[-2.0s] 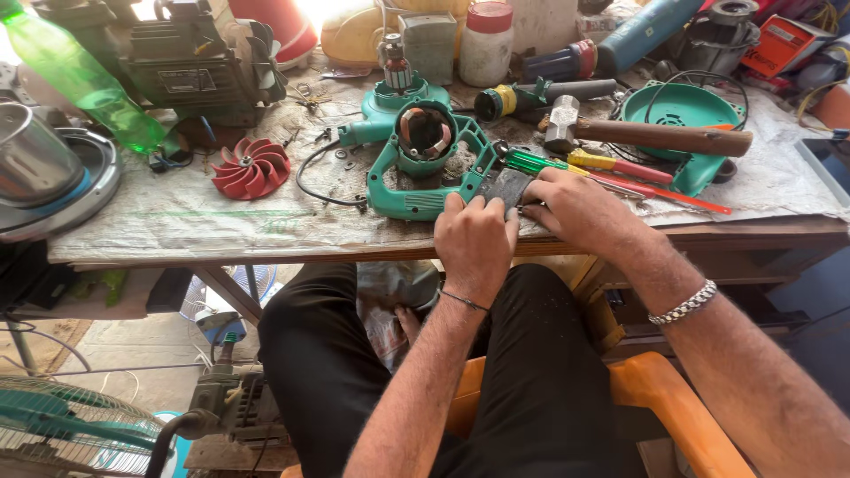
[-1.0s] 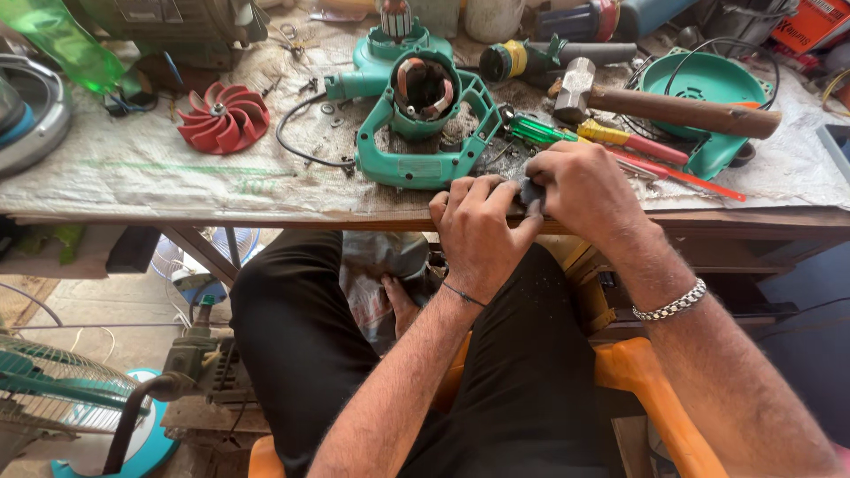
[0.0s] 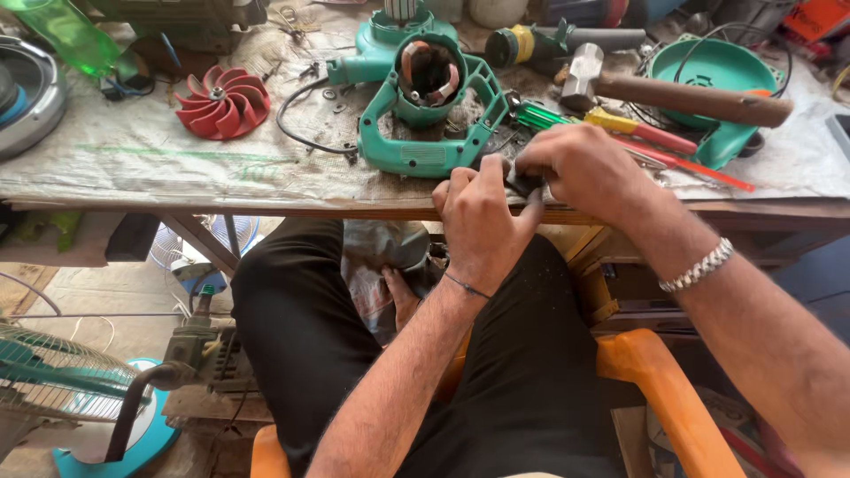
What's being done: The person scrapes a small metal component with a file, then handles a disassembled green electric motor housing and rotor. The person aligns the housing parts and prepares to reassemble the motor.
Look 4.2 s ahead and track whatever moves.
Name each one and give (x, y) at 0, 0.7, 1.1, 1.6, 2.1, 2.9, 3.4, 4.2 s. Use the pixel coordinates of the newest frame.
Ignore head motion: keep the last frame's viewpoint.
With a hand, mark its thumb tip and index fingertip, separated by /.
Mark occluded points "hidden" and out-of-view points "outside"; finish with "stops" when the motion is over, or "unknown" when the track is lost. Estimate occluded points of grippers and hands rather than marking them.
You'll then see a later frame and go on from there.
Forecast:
folded dark sandpaper piece: (521, 185) (502, 160) (490, 170) (489, 168) (497, 160) (497, 160) (497, 153) (494, 163)
left hand: (538, 190)/(505, 166) (525, 174)/(480, 139) (514, 177)/(481, 147) (511, 179)/(478, 150) (511, 181)/(478, 153) (512, 180)/(476, 155) (510, 180)/(477, 157) (503, 182)/(482, 169)
right hand: (532, 165)/(516, 161) (519, 147)/(513, 134) (515, 151)/(507, 138) (514, 154)/(506, 144) (515, 156)/(518, 143) (515, 156)/(510, 141) (516, 166)/(515, 149) (514, 161)/(509, 151)

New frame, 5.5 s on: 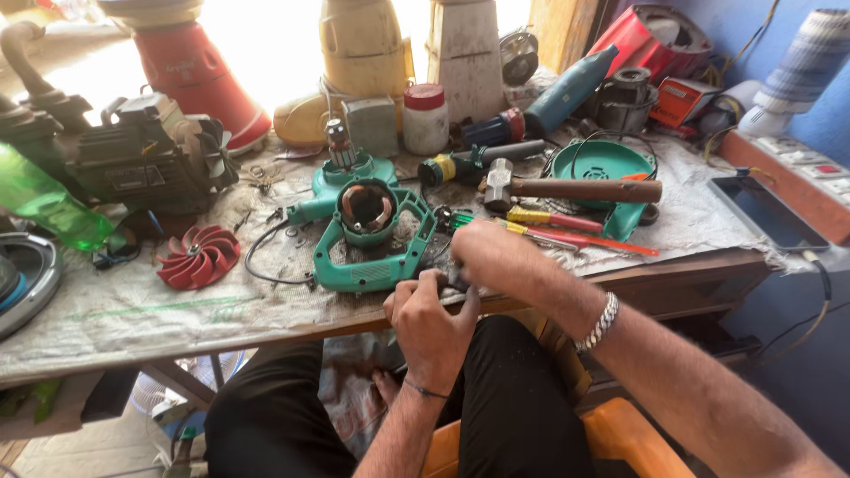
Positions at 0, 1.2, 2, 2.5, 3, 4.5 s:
folded dark sandpaper piece: (454, 278) (461, 279) (461, 261) (468, 247) (461, 234) (460, 280)
small dark metal component: hidden hidden (479, 248) (493, 239) (501, 225) hidden
left hand: (472, 286)/(445, 279) (469, 298)/(440, 283) (469, 291)/(437, 272) (467, 276)/(449, 259) (457, 266)/(442, 249) (471, 287)/(452, 278)
right hand: (472, 265)/(471, 262) (482, 274)/(466, 269) (484, 257)/(472, 243) (507, 236)/(496, 225) (509, 224)/(502, 214) (472, 267)/(468, 262)

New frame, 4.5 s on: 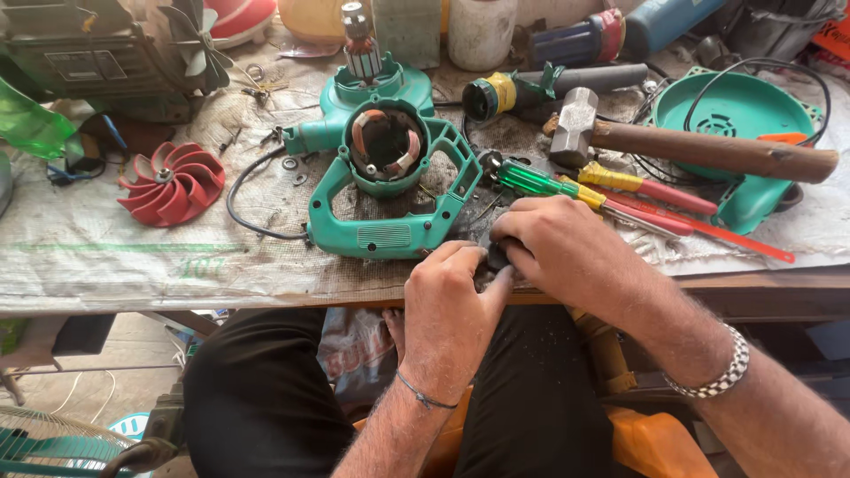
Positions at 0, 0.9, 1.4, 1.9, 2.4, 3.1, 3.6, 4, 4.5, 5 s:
folded dark sandpaper piece: (494, 259) (500, 252) (500, 248) (495, 256) (502, 250) (497, 239) (485, 258) (485, 261) (499, 243) (499, 240)
left hand: (507, 272)/(483, 255) (505, 272)/(481, 257) (507, 272)/(484, 259) (506, 271)/(482, 255) (506, 270)/(478, 265) (505, 271)/(482, 260) (505, 268)/(482, 260) (508, 268)/(479, 273) stops
right hand: (512, 242)/(508, 234) (516, 243)/(506, 239) (533, 236)/(515, 228) (534, 235)/(507, 229) (530, 241)/(508, 234) (533, 240)/(506, 228) (519, 240)/(497, 234) (528, 248)/(508, 241) (530, 240)/(504, 235) (539, 237)/(512, 228)

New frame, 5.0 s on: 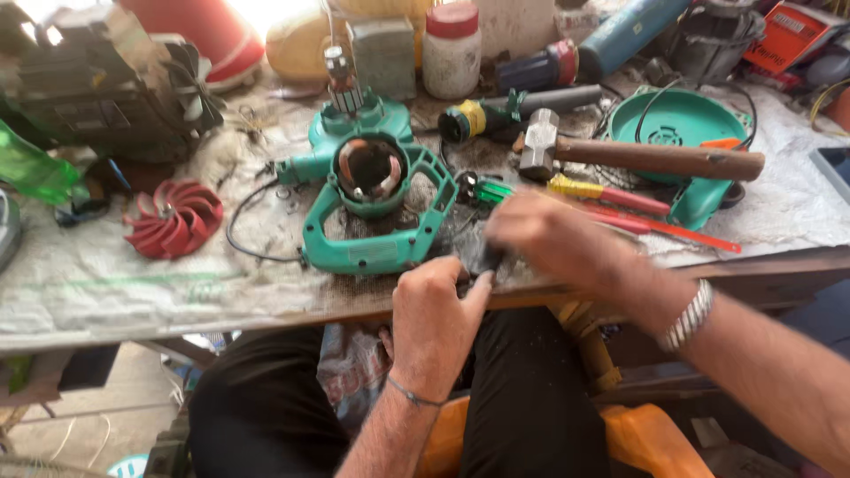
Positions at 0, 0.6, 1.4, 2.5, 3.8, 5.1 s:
small dark metal component: hidden hidden hidden (536, 207) (539, 218) (518, 248)
right hand: (514, 245)/(489, 238) (519, 253)/(493, 242) (511, 254)/(492, 246) (550, 205)/(535, 188) (554, 219)/(533, 202) (532, 262)/(524, 232)

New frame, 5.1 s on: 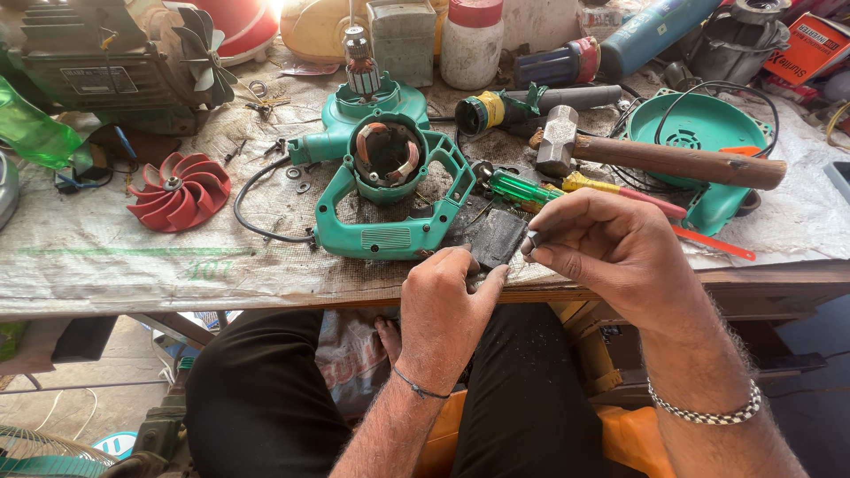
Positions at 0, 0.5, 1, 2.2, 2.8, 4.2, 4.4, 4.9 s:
small dark metal component: (531, 242) (529, 241) (540, 213) (544, 208) (506, 238) hidden hidden hidden
left hand: (502, 270)/(473, 276) (502, 270)/(472, 274) (502, 271)/(471, 276) (513, 270)/(487, 254) (504, 265)/(484, 244) (507, 270)/(481, 236) (506, 270)/(481, 235) (504, 270)/(468, 217)
right hand: (545, 257)/(539, 226) (542, 258)/(535, 218) (542, 229)/(539, 201) (545, 221)/(539, 199) (518, 243)/(505, 227) (513, 235)/(502, 224) (515, 241)/(497, 231) (516, 246)/(489, 235)

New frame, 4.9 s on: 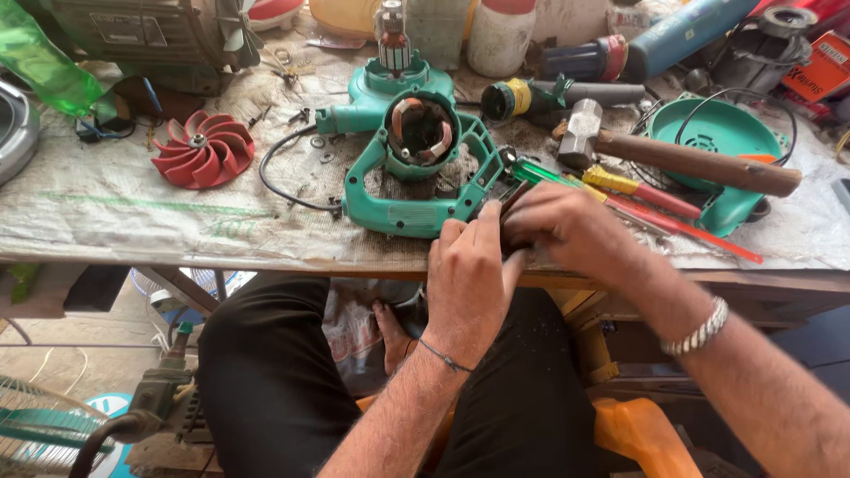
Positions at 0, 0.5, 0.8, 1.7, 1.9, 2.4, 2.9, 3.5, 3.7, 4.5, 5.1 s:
right hand: (534, 234)/(509, 221) (532, 239)/(518, 234) (538, 233)/(519, 224) (541, 226)/(510, 220) (534, 227)/(507, 223) (535, 224)/(509, 219) (540, 223)/(524, 222) (549, 232)/(532, 226) (553, 225)/(530, 220) (545, 235)/(523, 223) (526, 259)/(527, 231)

